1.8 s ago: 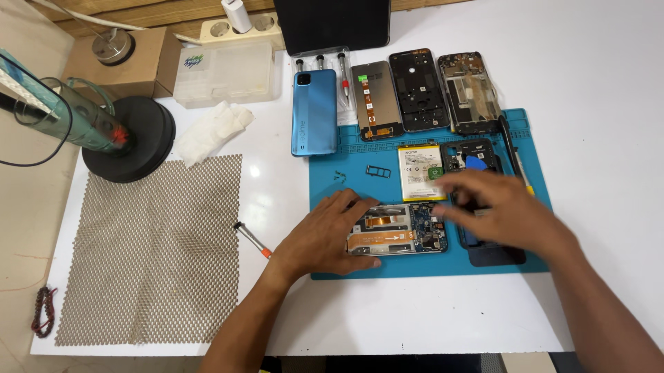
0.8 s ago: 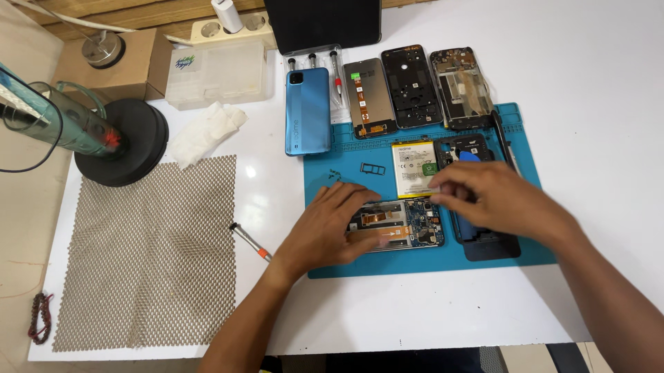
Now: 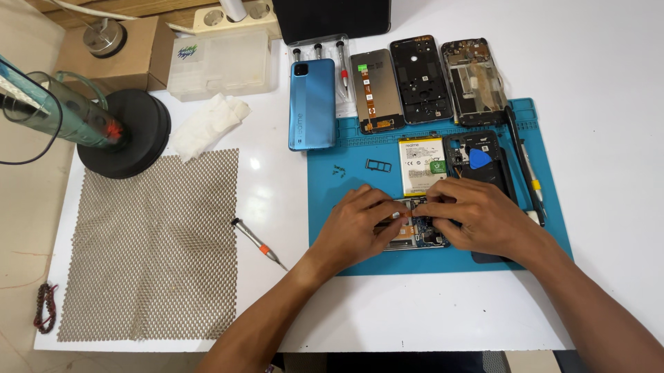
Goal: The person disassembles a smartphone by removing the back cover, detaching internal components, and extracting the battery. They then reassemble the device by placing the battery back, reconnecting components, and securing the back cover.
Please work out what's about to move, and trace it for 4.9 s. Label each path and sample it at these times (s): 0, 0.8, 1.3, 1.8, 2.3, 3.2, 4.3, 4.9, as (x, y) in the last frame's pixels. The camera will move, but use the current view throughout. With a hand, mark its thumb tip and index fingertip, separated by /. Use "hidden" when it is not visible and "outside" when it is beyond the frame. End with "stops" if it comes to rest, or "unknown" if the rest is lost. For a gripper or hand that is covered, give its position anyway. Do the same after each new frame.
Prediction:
left hand: (405, 222)/(402, 214) (404, 222)/(402, 213) (401, 225)/(402, 214) (397, 221)/(401, 214) (397, 220)/(398, 212) (408, 249)/(394, 202) (414, 194)/(398, 187) (425, 176)/(413, 163)
right hand: (435, 220)/(420, 215) (437, 222)/(419, 212) (432, 230)/(420, 225) (437, 224)/(418, 214) (435, 223)/(416, 214) (476, 168)/(489, 149) (445, 200)/(452, 184) (446, 188)/(447, 176)

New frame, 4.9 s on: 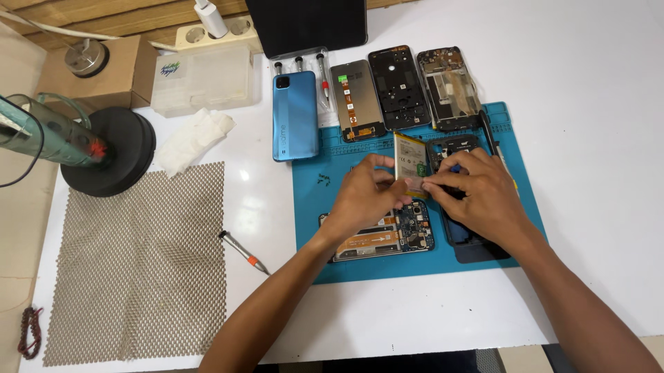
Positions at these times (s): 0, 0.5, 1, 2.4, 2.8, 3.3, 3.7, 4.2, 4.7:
opened smartphone body with circuit board: (378, 231) (378, 231) (378, 231) (380, 229) (380, 230) (380, 229) (384, 229) (385, 205) (383, 205)
white battery with yellow edges: (411, 166) (405, 156) (401, 152) (364, 230) (365, 231) (367, 231) (370, 231) (374, 213) (374, 215)
black plastic phone midframe: (465, 189) (465, 189) (465, 189) (465, 189) (465, 189) (465, 189) (464, 187) (463, 187) (438, 181)
blue triangular pry pick: (455, 169) (459, 165) (458, 165) (459, 161) (459, 161) (459, 161) (459, 161) (456, 162) (444, 150)
left hand: (406, 180)/(394, 168) (393, 174)/(384, 159) (384, 170)/(381, 151) (352, 268)/(367, 214) (362, 255)/(369, 218) (367, 263)/(373, 211) (371, 267)/(367, 203) (386, 237)/(359, 181) (379, 205)/(375, 176)
right hand: (427, 191)/(427, 180) (440, 158)/(447, 161) (433, 152)/(435, 138) (410, 265)/(398, 197) (409, 265)/(397, 208) (417, 240)/(416, 195) (465, 170)/(480, 152) (477, 168)/(484, 140) (466, 165)/(480, 133)

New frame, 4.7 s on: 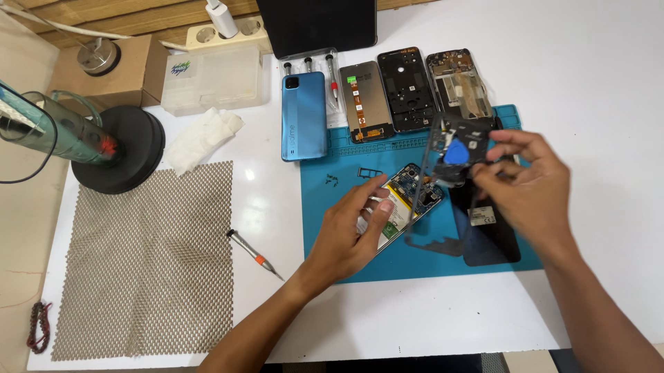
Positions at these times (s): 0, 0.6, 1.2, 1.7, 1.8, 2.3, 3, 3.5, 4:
black plastic phone midframe: (449, 183) (401, 205) stops
blue triangular pry pick: (455, 152) (381, 222) stops
left hand: (390, 207)/(386, 178) (368, 204)/(373, 184) (374, 212)/(387, 189) (384, 199)/(381, 193) (385, 200)/(382, 194) (381, 202)/(378, 182) stops
right hand: (477, 168)/(492, 135) (430, 195)/(436, 167) (411, 208)/(427, 161) (415, 202)/(422, 181) (416, 202)/(423, 182) (415, 205)/(425, 180) (409, 208)/(425, 180) (412, 206)/(424, 181) (413, 204)/(425, 181)

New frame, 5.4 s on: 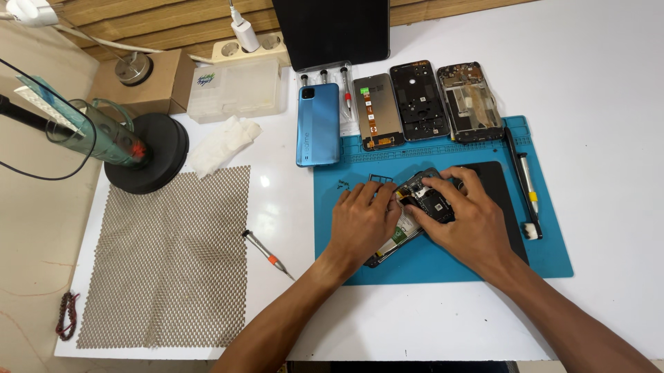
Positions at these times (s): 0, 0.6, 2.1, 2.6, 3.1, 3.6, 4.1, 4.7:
blue triangular pry pick: (389, 225) (389, 225) (400, 224) (485, 172) stops
right hand: (414, 214)/(429, 183) (417, 206)/(427, 177) (393, 234)/(400, 222) (464, 178)/(475, 164) (418, 225)/(419, 186) (428, 216)/(410, 190) (421, 220)/(412, 192) (423, 207)/(422, 181)

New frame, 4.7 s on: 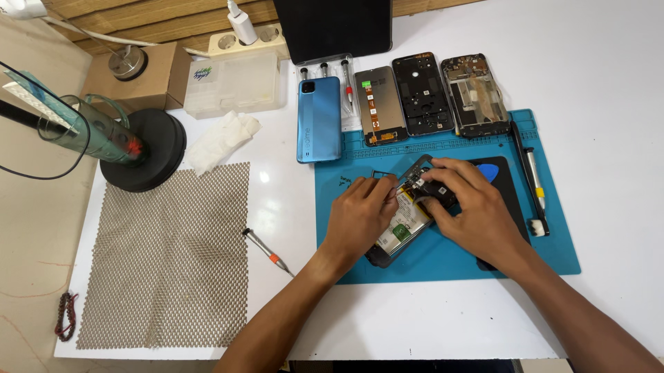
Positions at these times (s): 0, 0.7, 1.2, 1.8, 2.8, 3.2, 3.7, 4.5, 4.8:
left hand: (394, 197)/(392, 185) (396, 204)/(407, 184) (392, 204)/(404, 182) (395, 203)/(406, 184) stops
right hand: (426, 205)/(425, 178) (428, 189)/(428, 178) (427, 188)/(428, 178) (427, 189)/(428, 178) stops

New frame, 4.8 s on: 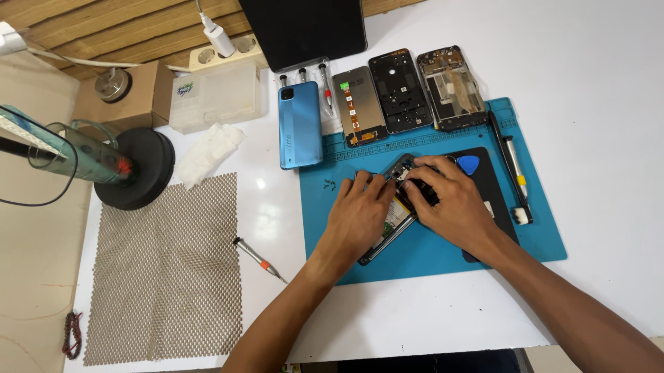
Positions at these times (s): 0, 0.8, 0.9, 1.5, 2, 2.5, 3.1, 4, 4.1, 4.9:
opened smartphone body with circuit board: (394, 212) (386, 212) (386, 213) (386, 213) (389, 212) (389, 211) (386, 223) stops
white battery with yellow edges: (390, 220) (380, 218) (382, 218) (383, 217) (385, 217) (386, 215) (378, 224) stops
black plastic phone midframe: (399, 206) (389, 209) (389, 209) (388, 211) (389, 211) (390, 209) (387, 223) (384, 226) stops
left hand: (378, 203)/(390, 183) (396, 243)/(366, 188) (398, 244)/(365, 188) (401, 244)/(367, 187) (401, 246)/(369, 192) (405, 235)/(368, 188) (346, 265)/(342, 206) (334, 222)/(332, 205) (333, 214)/(328, 215) (355, 263)/(350, 216)
right hand: (408, 189)/(409, 176) (401, 211)/(409, 186) (412, 197)/(410, 185) (414, 202)/(409, 166) (417, 209)/(405, 174) (415, 207)/(403, 168) (408, 258)/(402, 193) (384, 257)/(371, 204) (383, 257)/(361, 202) (383, 261)/(365, 210)

